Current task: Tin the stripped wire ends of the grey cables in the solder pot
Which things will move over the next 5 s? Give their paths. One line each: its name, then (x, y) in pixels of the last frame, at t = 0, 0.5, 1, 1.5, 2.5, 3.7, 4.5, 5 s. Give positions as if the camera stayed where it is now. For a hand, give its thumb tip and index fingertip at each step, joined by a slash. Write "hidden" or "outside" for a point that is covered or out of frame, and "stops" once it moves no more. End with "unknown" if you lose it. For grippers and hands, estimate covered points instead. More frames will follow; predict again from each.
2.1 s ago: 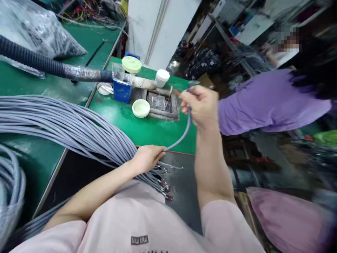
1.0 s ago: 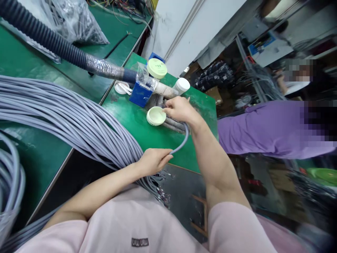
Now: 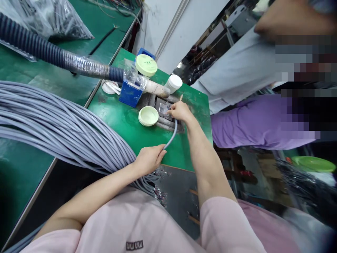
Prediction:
bundle of grey cables: (76, 129) (78, 129) (81, 133) (80, 135) (82, 138) (98, 148) (141, 174) (180, 219)
single grey cable: (175, 131) (191, 149) (197, 174) (197, 181) (195, 187) (163, 174) (187, 189) (230, 211)
left hand: (165, 151)/(167, 149) (170, 172)/(171, 170) (170, 186)/(169, 184) (169, 189)/(166, 187) (166, 191)/(165, 189) (155, 185)/(145, 173) (175, 213)/(167, 202) (240, 226)/(222, 202)
right hand: (168, 112)/(170, 115) (177, 120)/(185, 128) (184, 140)/(191, 151) (184, 147)/(190, 158) (185, 154)/(187, 166) (152, 205)/(151, 215) (168, 204)/(162, 191) (220, 251)/(209, 202)

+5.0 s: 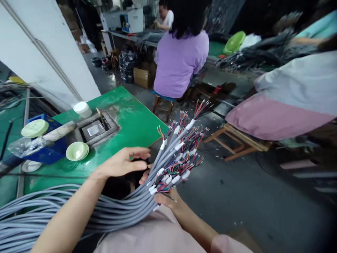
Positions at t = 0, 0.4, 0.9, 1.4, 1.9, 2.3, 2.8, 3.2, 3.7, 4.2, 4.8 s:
bundle of grey cables: (100, 213) (112, 213) (115, 211) (114, 211) (116, 213) (113, 213) (112, 212) (116, 211) (124, 213) (121, 215) (76, 206)
left hand: (149, 168)/(152, 158) (176, 139)/(163, 144) (169, 138)/(161, 142) (164, 136)/(158, 142) (166, 139)/(159, 142) (166, 139)/(161, 138) (162, 136)/(157, 137) (165, 138)/(160, 124) (172, 144)/(160, 120) (166, 143)/(154, 118) (144, 189)/(140, 159)
right hand: (155, 199)/(147, 167) (154, 199)/(146, 170) (154, 201)/(145, 170) (154, 199)/(146, 170) (154, 201)/(147, 170) (153, 200)/(147, 170) (152, 199)/(146, 170) (147, 196)/(146, 169) (143, 203)/(140, 173) (143, 199)/(141, 173) (144, 162)/(146, 155)

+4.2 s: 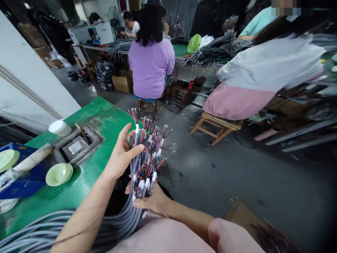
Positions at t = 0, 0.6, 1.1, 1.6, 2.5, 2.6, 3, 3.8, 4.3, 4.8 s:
bundle of grey cables: (108, 228) (65, 232) (58, 230) (58, 229) (63, 229) (64, 229) (65, 228) (48, 248) outside outside
single grey cable: hidden hidden hidden hidden hidden hidden (144, 159) (124, 170) (121, 185) (106, 218)
left hand: (142, 145)/(130, 124) (136, 194)/(128, 166) (122, 212)/(128, 176) (124, 213)/(129, 173) (127, 212)/(129, 170) (127, 210)/(129, 169) (130, 209)/(133, 175) (126, 196)/(130, 182) (103, 192)/(111, 191) (107, 200)/(111, 204)
right hand: (132, 205)/(129, 179) (129, 168)/(131, 160) (120, 194)/(126, 163) (123, 195)/(128, 167) (127, 194)/(131, 168) (129, 192)/(131, 171) (139, 162)/(141, 164) (111, 177)/(120, 180) (117, 167)/(120, 161) (98, 194)/(104, 197)

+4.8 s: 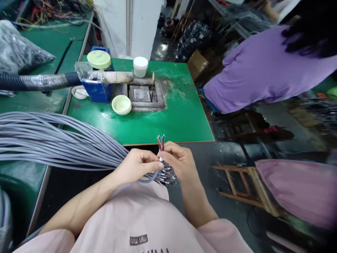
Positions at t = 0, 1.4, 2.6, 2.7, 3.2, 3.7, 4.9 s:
bundle of grey cables: (71, 141) (63, 138) stops
single grey cable: (154, 176) (146, 171) (142, 132) (141, 131) (142, 130) (145, 130) (149, 144)
left hand: (163, 164)/(157, 167) (145, 142)/(143, 144) (115, 126)/(116, 126) stops
right hand: (158, 152)/(160, 159) (147, 150)/(151, 156) (125, 100)/(128, 102) (123, 102)/(125, 104) (125, 101)/(127, 103) (144, 97)/(145, 99) (142, 117)/(148, 120)

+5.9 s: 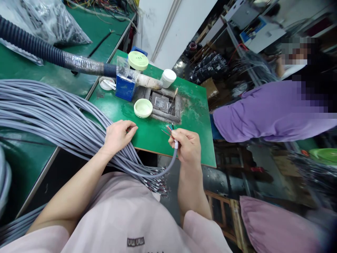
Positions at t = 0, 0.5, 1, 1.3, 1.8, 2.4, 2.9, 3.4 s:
single grey cable: (172, 164) (173, 165) (168, 171) stops
left hand: (136, 128)/(135, 128) (135, 127)/(135, 128) (171, 144)/(165, 141) (171, 141)/(166, 145) (169, 141)/(162, 145) (168, 142)/(163, 145) (169, 142)/(162, 146) (167, 142)/(161, 145)
right hand: (171, 131)/(169, 142) (173, 132)/(171, 143) (166, 142)/(167, 155) (167, 145)/(165, 156) (166, 144)/(163, 156) (166, 145)/(166, 153) stops

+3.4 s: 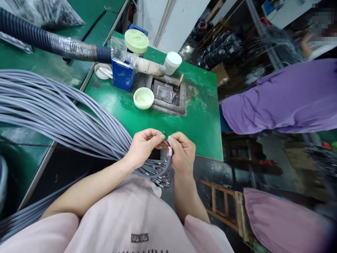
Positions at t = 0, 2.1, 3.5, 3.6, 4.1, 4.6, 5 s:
bundle of grey cables: (74, 114) (116, 152) (130, 158) stops
left hand: (168, 136)/(162, 139) (192, 217)/(175, 198) (166, 187)/(171, 175) (166, 187)/(171, 174) (166, 186)/(171, 173) (165, 186)/(169, 175) (168, 192)/(173, 180)
right hand: (168, 137)/(168, 147) (185, 228)/(179, 195) (205, 196)/(203, 183) (205, 196)/(203, 183) (206, 198)/(209, 182) (204, 196)/(209, 181) (198, 191)/(204, 177)

